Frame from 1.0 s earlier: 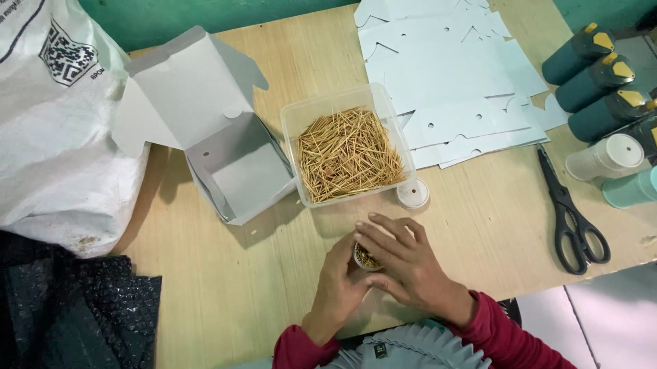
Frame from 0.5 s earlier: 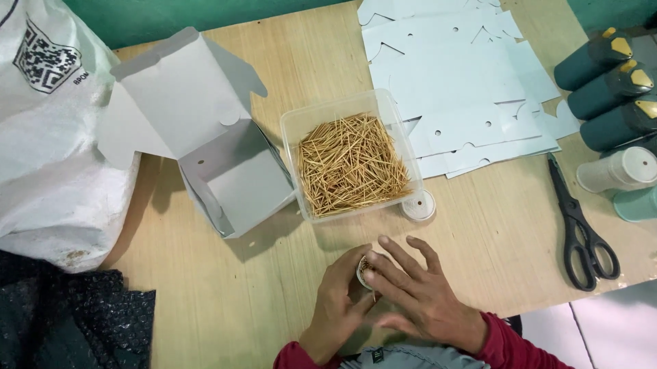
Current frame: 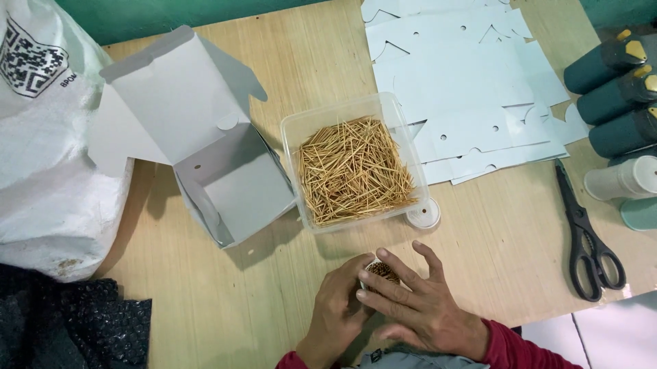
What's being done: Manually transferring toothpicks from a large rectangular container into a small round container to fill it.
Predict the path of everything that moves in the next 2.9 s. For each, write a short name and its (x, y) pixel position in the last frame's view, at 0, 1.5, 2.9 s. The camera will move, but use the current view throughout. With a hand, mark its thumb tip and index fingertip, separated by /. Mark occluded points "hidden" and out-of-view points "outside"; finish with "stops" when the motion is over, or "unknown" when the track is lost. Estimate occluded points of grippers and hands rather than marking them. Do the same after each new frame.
small bunch of toothpicks: hidden (334, 184) (306, 180)
left hand: (378, 295)/(371, 259) (331, 190)/(332, 184) (306, 182)/(313, 177)
right hand: (374, 335)/(360, 292) (337, 182)/(344, 178) (341, 163)/(344, 169)

